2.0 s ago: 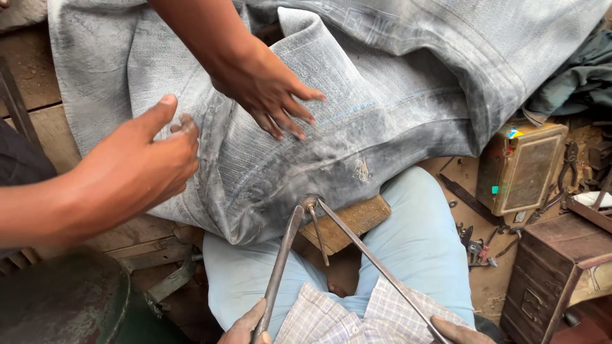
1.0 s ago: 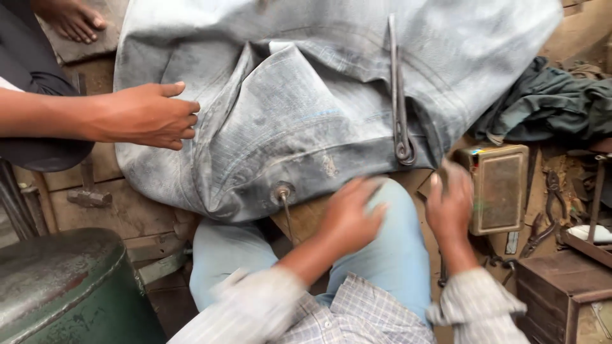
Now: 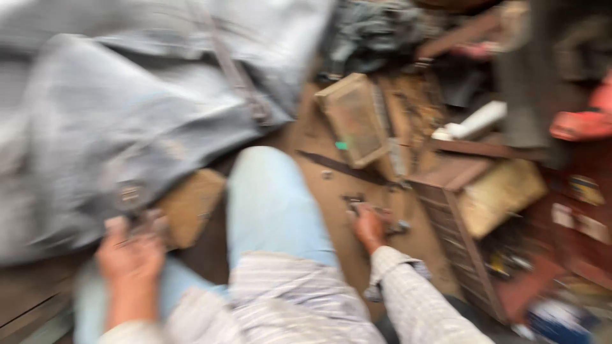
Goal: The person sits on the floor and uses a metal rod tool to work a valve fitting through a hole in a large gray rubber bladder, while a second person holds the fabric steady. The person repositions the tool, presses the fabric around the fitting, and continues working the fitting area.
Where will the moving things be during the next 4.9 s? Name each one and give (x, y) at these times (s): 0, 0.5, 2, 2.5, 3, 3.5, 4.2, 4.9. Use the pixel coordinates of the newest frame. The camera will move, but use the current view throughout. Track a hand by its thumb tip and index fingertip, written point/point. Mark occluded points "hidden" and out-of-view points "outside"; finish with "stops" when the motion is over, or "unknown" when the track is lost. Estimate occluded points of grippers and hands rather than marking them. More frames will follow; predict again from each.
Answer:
small metal wrench: (352, 208) (347, 210) (121, 201) (129, 197) (139, 191) (161, 183) (165, 199) (174, 199)
left hand: (106, 222)/(125, 211) (121, 215)/(130, 203) (131, 206)/(153, 194) (132, 206)/(150, 198) (137, 204)/(156, 195) (132, 207)/(149, 195) (126, 208)/(142, 203) (130, 211)/(151, 203)
right hand: (355, 212)/(358, 208) (339, 211)/(346, 202) (113, 198)/(123, 194) (123, 198)/(130, 188) (134, 195)/(143, 184) (156, 189)/(167, 178) (157, 202)/(172, 202) (174, 206)/(180, 197)

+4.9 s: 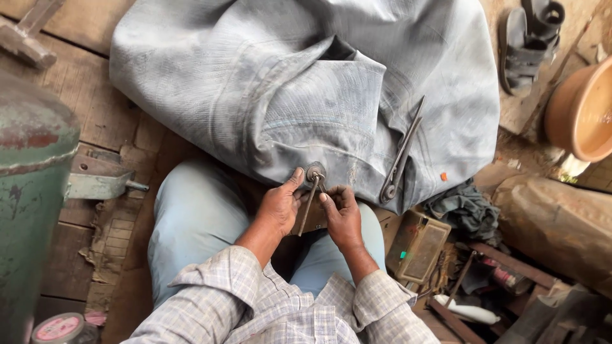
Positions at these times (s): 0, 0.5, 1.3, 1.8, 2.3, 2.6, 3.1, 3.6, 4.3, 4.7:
small metal wrench: (324, 190) (326, 193) (319, 229) (325, 220) (327, 213) (329, 215) (327, 217) (373, 200) hidden hidden
large gray rubber bladder with valve: (311, 78) (311, 78) (311, 78) (311, 78) (311, 78) (311, 78) (311, 78) (311, 78) (311, 78) (315, 91)
left hand: (299, 170)/(306, 176) (306, 187)/(301, 190) (313, 177)/(318, 168) (307, 185)/(310, 171) (312, 192)/(323, 168) (307, 197)/(310, 182) (310, 203)/(314, 211) (311, 201)/(311, 204) (316, 174)/(319, 160) (309, 173)/(299, 165)
right hand: (322, 195)/(327, 192) (325, 199)/(331, 194) (323, 233)/(326, 226) (325, 226)/(330, 223) (329, 218)/(332, 210) (331, 219)/(332, 214) (332, 220)/(332, 213) (374, 212)/(376, 207) (391, 216)/(393, 214) (321, 174)/(332, 175)

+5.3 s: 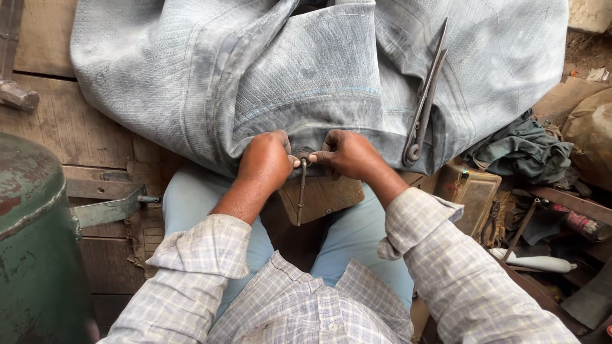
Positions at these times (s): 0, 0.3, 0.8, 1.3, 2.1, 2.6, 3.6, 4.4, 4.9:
thick dark metal tire lever: (427, 107) (427, 107) (427, 107) (427, 107) (427, 107) (427, 107) (427, 107) (433, 112) (427, 147)
slim pointed metal tire lever: (424, 92) (424, 92) (424, 92) (424, 92) (424, 92) (424, 92) (424, 92) (431, 96) (424, 139)
large gray rubber bladder with valve: (318, 54) (317, 55) (314, 54) (314, 55) (314, 54) (316, 59) (314, 57) (337, 52) (334, 46)
left hand: (300, 163)/(284, 157) (299, 163)/(284, 158) (297, 165)/(297, 155) (295, 164)/(295, 150) (299, 157)/(287, 148) (297, 162)/(278, 158) (290, 166)/(276, 164) (296, 172)/(282, 167) (309, 174)/(299, 173)
right hand: (309, 158)/(328, 160) (308, 160)/(327, 161) (312, 160)/(320, 154) (309, 161)/(310, 154) (308, 154)/(324, 146) (309, 160)/(327, 157) (310, 164)/(323, 162) (409, 135)/(432, 136) (403, 165)/(411, 165)

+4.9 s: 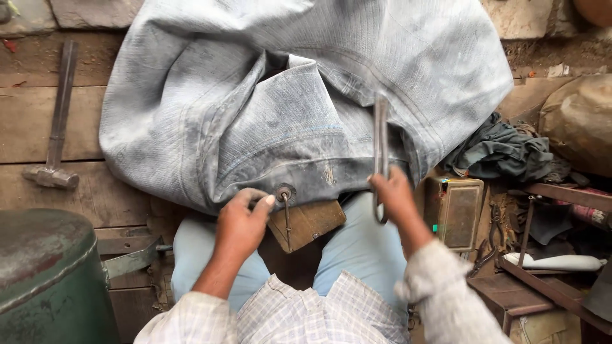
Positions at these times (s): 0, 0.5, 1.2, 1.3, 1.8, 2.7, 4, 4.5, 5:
thick dark metal tire lever: (382, 161) (304, 215) (346, 250) (341, 248) (325, 237) (318, 222) (311, 212) (316, 225) (338, 246)
slim pointed metal tire lever: (378, 155) (264, 222) (215, 308) (218, 300) (224, 283) (206, 257) (246, 264) (253, 255) (260, 247)
large gray rubber bladder with valve: (296, 94) (296, 94) (296, 94) (296, 94) (296, 94) (296, 94) (290, 120) (294, 127) (291, 132)
left hand: (273, 199)/(269, 201) (280, 221)/(290, 224) outside/(209, 303) outside/(208, 305) outside/(217, 294) (193, 295)/(210, 261) (227, 329)/(235, 300) unknown
right hand: (368, 180)/(377, 179) (308, 243)/(304, 231) (360, 266)/(357, 244) (353, 263)/(349, 241) (339, 252)/(336, 233) (331, 234)/(323, 220) (335, 248)/(328, 222) (344, 270)/(331, 236) (376, 285)/(361, 265)

